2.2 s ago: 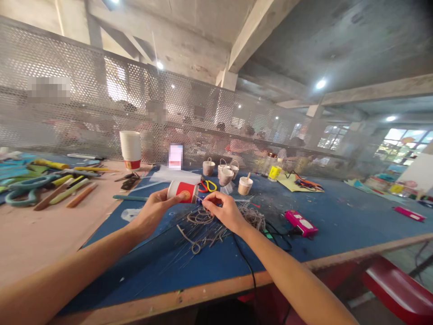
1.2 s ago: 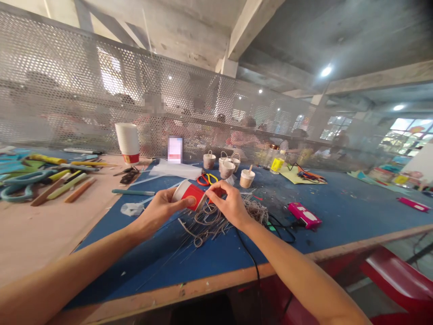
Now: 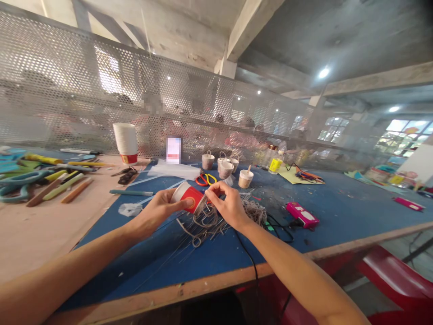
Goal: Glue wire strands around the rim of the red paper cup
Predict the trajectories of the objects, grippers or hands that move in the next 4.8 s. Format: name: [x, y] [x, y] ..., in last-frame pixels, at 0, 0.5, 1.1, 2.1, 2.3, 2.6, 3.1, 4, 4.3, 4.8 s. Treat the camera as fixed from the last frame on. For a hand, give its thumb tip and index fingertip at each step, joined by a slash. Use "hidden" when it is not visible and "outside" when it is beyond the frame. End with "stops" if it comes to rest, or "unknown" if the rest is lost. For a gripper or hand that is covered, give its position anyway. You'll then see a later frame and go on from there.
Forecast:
red and white paper cup: [189, 198] [189, 199] [190, 200] [182, 187] [178, 183] [167, 177] [164, 176] [175, 185] stops
blue hot glue gun: [209, 197] [209, 197] [209, 197] [209, 197] [209, 197] [209, 197] [209, 197] [215, 187] [215, 172] [213, 175]
left hand: [196, 203]/[194, 202] [197, 204]/[196, 203] [197, 206]/[198, 201] [187, 190]/[188, 189] [182, 185]/[183, 186] [173, 176]/[174, 175] [168, 173]/[168, 171] [178, 186]/[179, 185] [177, 186]/[178, 186] [178, 188]/[179, 189]
right hand: [206, 191]/[209, 196] [206, 193]/[209, 196] [202, 195]/[208, 198] [203, 197]/[204, 198] [195, 206]/[197, 205] [200, 226]/[198, 224] [228, 235]/[218, 224] [215, 188]/[219, 197] [217, 181]/[218, 186] [209, 186]/[207, 187]

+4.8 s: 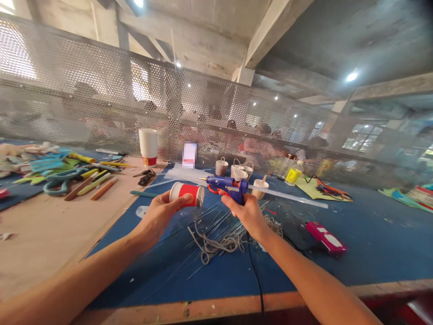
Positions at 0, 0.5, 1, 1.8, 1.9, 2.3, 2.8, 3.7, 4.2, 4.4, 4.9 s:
blue hot glue gun: [228, 186] [225, 202] [225, 204] [224, 204] [224, 204] [224, 204] [225, 203] [226, 201] [227, 199] [228, 199] [231, 195]
right hand: [223, 197]/[221, 196] [219, 210]/[224, 210] [218, 212]/[226, 211] [219, 210]/[227, 213] [219, 210]/[226, 212] [219, 211]/[228, 213] [220, 210]/[229, 211] [222, 207]/[231, 210] [223, 205]/[231, 209] [223, 205]/[230, 208] [225, 201]/[229, 200]

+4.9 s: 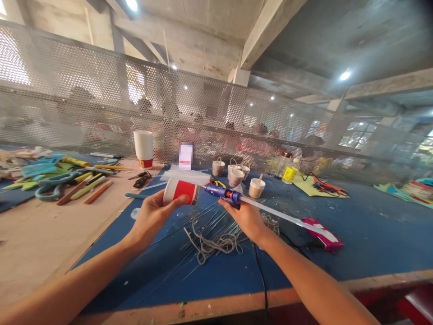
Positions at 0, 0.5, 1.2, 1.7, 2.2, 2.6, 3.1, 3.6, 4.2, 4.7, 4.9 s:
red and white paper cup: [182, 191] [180, 191] [185, 196] [189, 197] [195, 205] [197, 209] stops
blue hot glue gun: [225, 194] [222, 195] [213, 208] [221, 215] stops
left hand: [187, 198]/[188, 196] [186, 193]/[186, 193] [190, 197]/[192, 198] [195, 202]/[196, 201] [203, 212]/[201, 212] [204, 217]/[201, 218] [204, 217]/[199, 220] [204, 219]/[198, 221] [202, 221]/[195, 224] stops
right hand: [220, 201]/[225, 200] [222, 201]/[223, 205] [215, 206]/[218, 204] [207, 213]/[209, 211] [216, 206]/[214, 207] [215, 204]/[214, 206] [215, 204]/[215, 206] [215, 204]/[215, 205] [215, 204]/[216, 207] stops

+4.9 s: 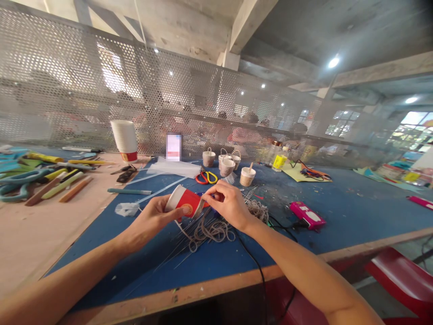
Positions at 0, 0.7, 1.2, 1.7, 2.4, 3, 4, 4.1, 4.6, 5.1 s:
red and white paper cup: [186, 201] [187, 202] [185, 201] [184, 195] [172, 186] [171, 187] [165, 184] stops
blue hot glue gun: [210, 204] [210, 204] [210, 204] [210, 204] [210, 204] [206, 195] [209, 183] [209, 183] [204, 191] [203, 192]
left hand: [191, 212]/[187, 214] [191, 213]/[186, 213] [188, 208]/[186, 210] [187, 203]/[191, 200] [178, 190]/[182, 188] [176, 187]/[180, 186] [170, 184]/[173, 183] stops
right hand: [204, 196]/[206, 199] [202, 196]/[206, 200] [203, 192]/[206, 196] [201, 194]/[203, 196] [203, 199]/[201, 200] [208, 200]/[215, 204] [205, 193]/[206, 194] [206, 193]/[206, 194] [204, 200]/[207, 198] [202, 200]/[206, 199]

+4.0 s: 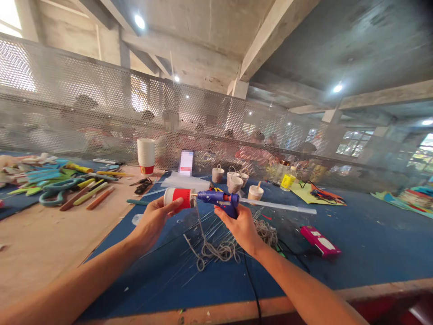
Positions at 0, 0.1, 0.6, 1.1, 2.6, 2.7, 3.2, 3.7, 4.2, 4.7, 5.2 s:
blue hot glue gun: [220, 200] [220, 200] [215, 207] stops

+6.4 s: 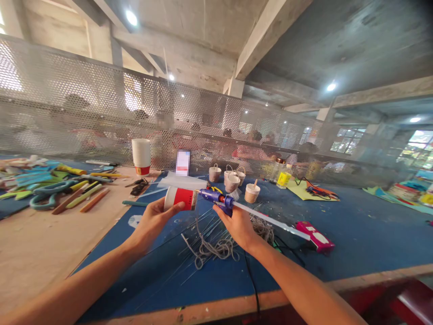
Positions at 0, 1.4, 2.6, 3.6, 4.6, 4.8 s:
red and white paper cup: [181, 199] [183, 200] [202, 206] stops
blue hot glue gun: [218, 199] [222, 214] stops
gray twine strand: [211, 248] [211, 248] [220, 239] stops
left hand: [187, 203]/[188, 200] [188, 201]/[189, 202] [208, 211]/[209, 209] [208, 213]/[210, 212] stops

